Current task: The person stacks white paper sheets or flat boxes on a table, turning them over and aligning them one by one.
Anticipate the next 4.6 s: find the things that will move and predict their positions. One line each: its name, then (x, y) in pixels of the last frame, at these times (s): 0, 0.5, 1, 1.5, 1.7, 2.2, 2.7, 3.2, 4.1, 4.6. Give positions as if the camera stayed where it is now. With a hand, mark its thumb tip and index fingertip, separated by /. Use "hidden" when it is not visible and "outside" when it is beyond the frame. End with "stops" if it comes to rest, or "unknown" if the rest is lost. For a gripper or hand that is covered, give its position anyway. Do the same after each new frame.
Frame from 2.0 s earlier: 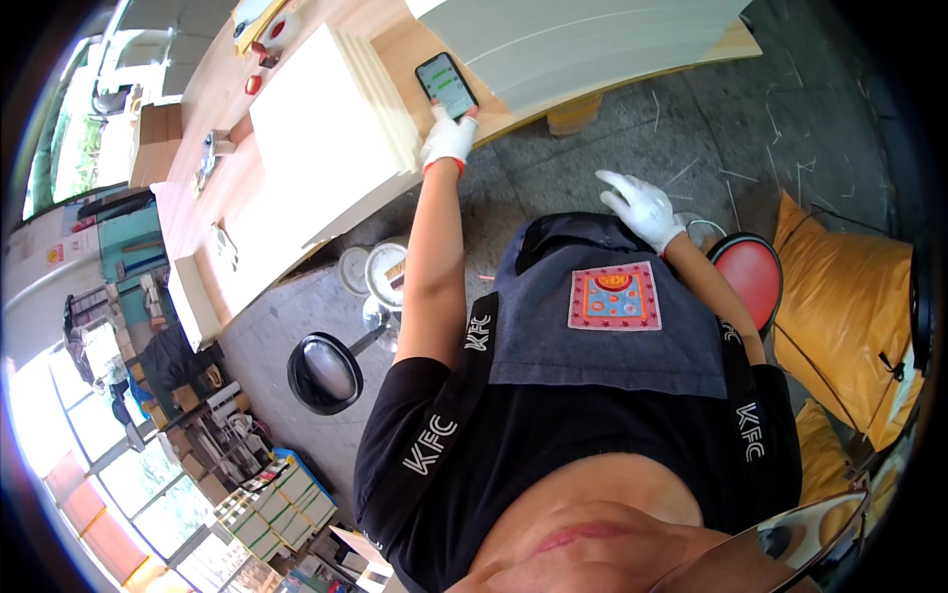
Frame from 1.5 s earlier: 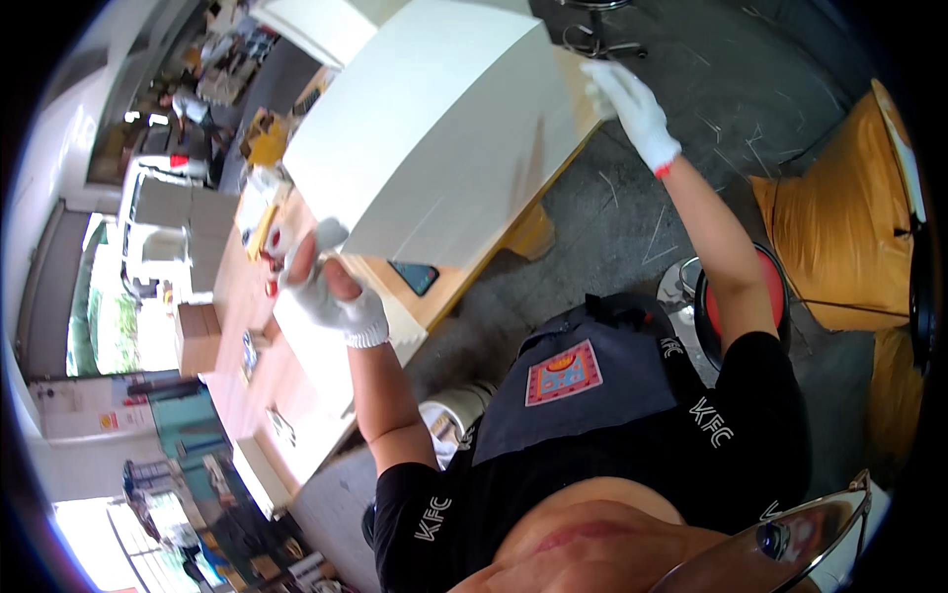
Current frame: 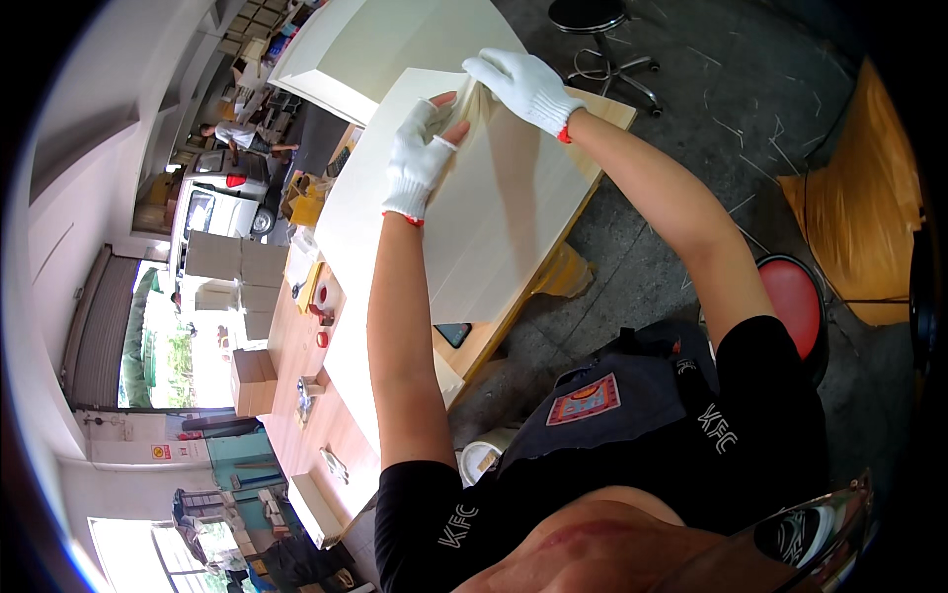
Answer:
left hand: (466, 126)/(453, 96) (469, 129)/(461, 108) (459, 123)/(454, 97) (464, 130)/(460, 107) (448, 113)/(446, 92) (466, 126)/(459, 106) (473, 130)/(459, 113) (468, 125)/(460, 113) (473, 127)/(461, 112) (448, 117)/(452, 86)
right hand: (468, 65)/(489, 76) (466, 67)/(486, 74) (466, 68)/(491, 79) (465, 67)/(492, 77) (464, 69)/(493, 79) (464, 69)/(489, 77) (467, 69)/(494, 77) (467, 69)/(494, 78) (469, 69)/(497, 79) (485, 81)/(520, 79)

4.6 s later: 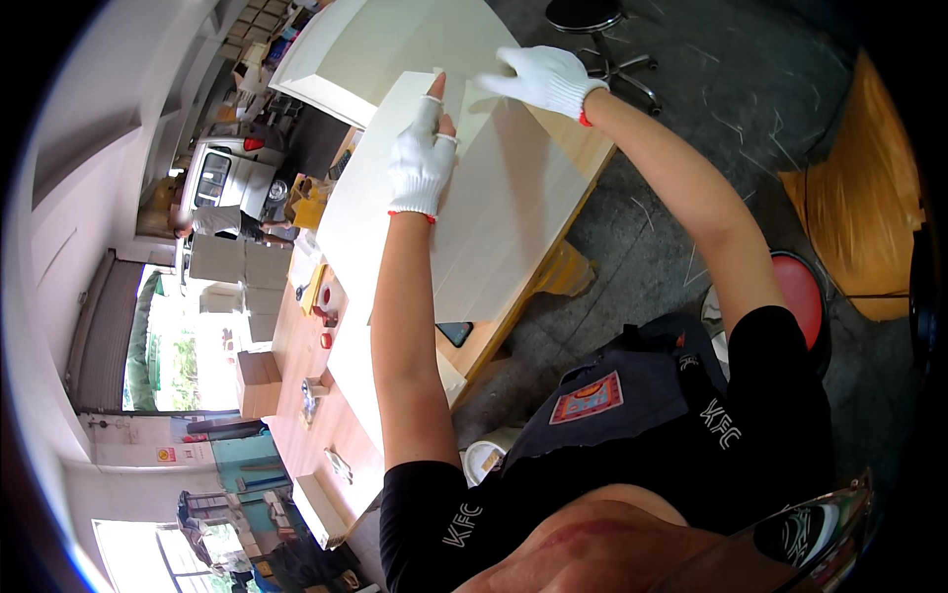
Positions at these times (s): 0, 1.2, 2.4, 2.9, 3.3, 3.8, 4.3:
left hand: (445, 117)/(448, 86) (451, 112)/(445, 88) (467, 122)/(457, 105) (471, 122)/(459, 104) (457, 116)/(453, 100) (470, 124)/(457, 106) (451, 116)/(454, 101)
right hand: (480, 81)/(516, 78) (462, 73)/(485, 83) (466, 70)/(489, 77) (467, 70)/(493, 78) (466, 71)/(493, 81) (468, 71)/(495, 79) (483, 93)/(499, 79)

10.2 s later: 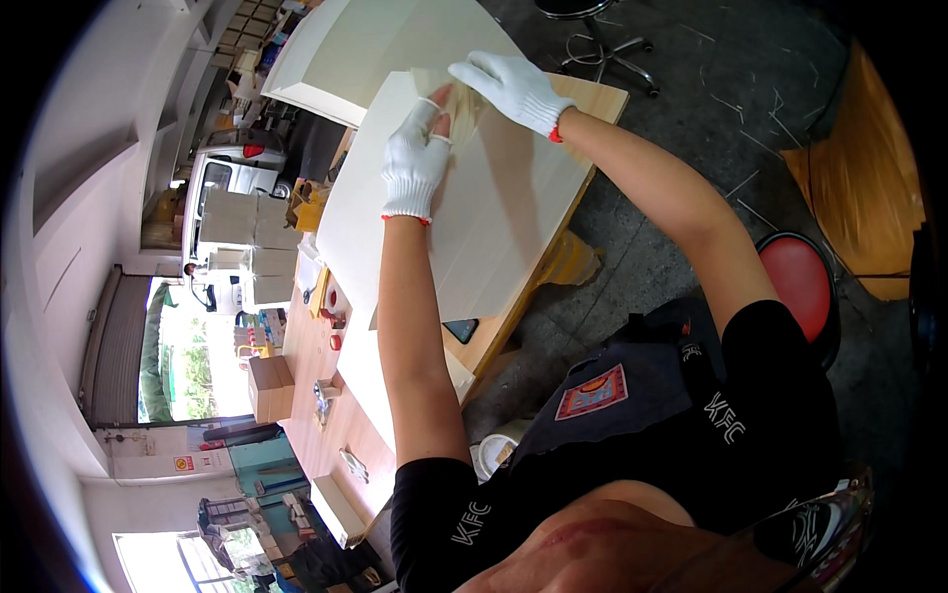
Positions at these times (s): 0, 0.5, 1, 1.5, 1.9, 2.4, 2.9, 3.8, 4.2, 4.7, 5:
batch of white paper sheets: (375, 190) (375, 190) (373, 194) (368, 202) (307, 254) (278, 276) (287, 342) (414, 328) (419, 336) stops
left hand: (452, 117)/(445, 98) (463, 122)/(449, 105) (453, 140)/(454, 90) (435, 146)/(411, 126) (214, 243)/(219, 226) (237, 333)/(233, 308) (264, 372)/(260, 348) (438, 406)/(414, 392) (440, 418)/(421, 405) stops
right hand: (458, 72)/(479, 79) (460, 71)/(479, 78) (467, 81)/(489, 66) (479, 165)/(451, 127) (479, 160)/(450, 117) (416, 265)/(387, 231) (350, 313)/(306, 322) (473, 331)/(462, 308) (487, 337)/(466, 313) (485, 335)/(468, 321) (485, 332)/(460, 314)

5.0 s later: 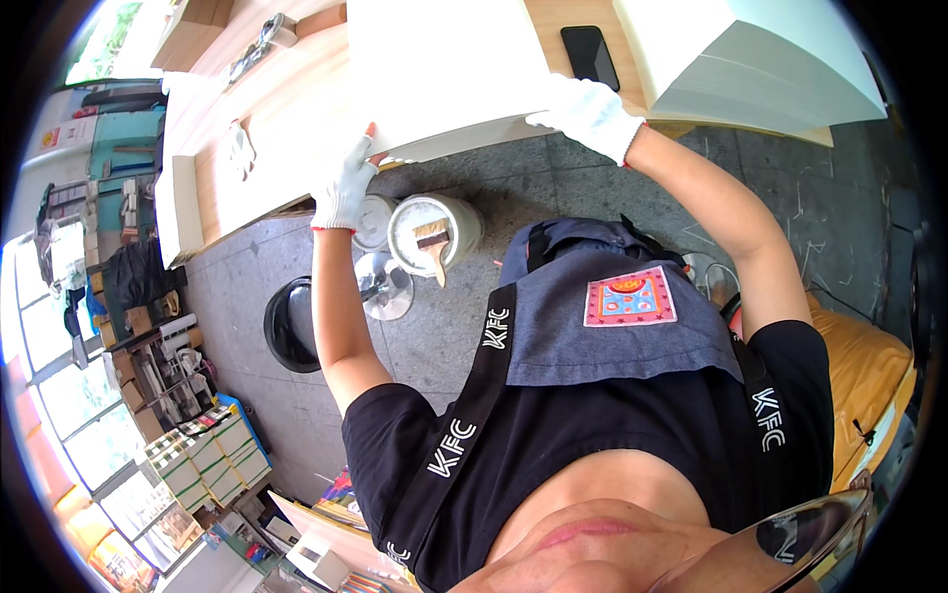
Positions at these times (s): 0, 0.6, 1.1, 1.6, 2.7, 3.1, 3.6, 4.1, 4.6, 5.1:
batch of white paper sheets: (444, 62) (440, 59) (439, 37) (434, 21) stops
left hand: (383, 156)/(372, 128) (382, 154)/(371, 129) (368, 143)/(354, 124) (729, 3)/outside unknown
right hand: (534, 117)/(526, 79) (532, 116)/(529, 87) (539, 137)/(523, 96) unknown

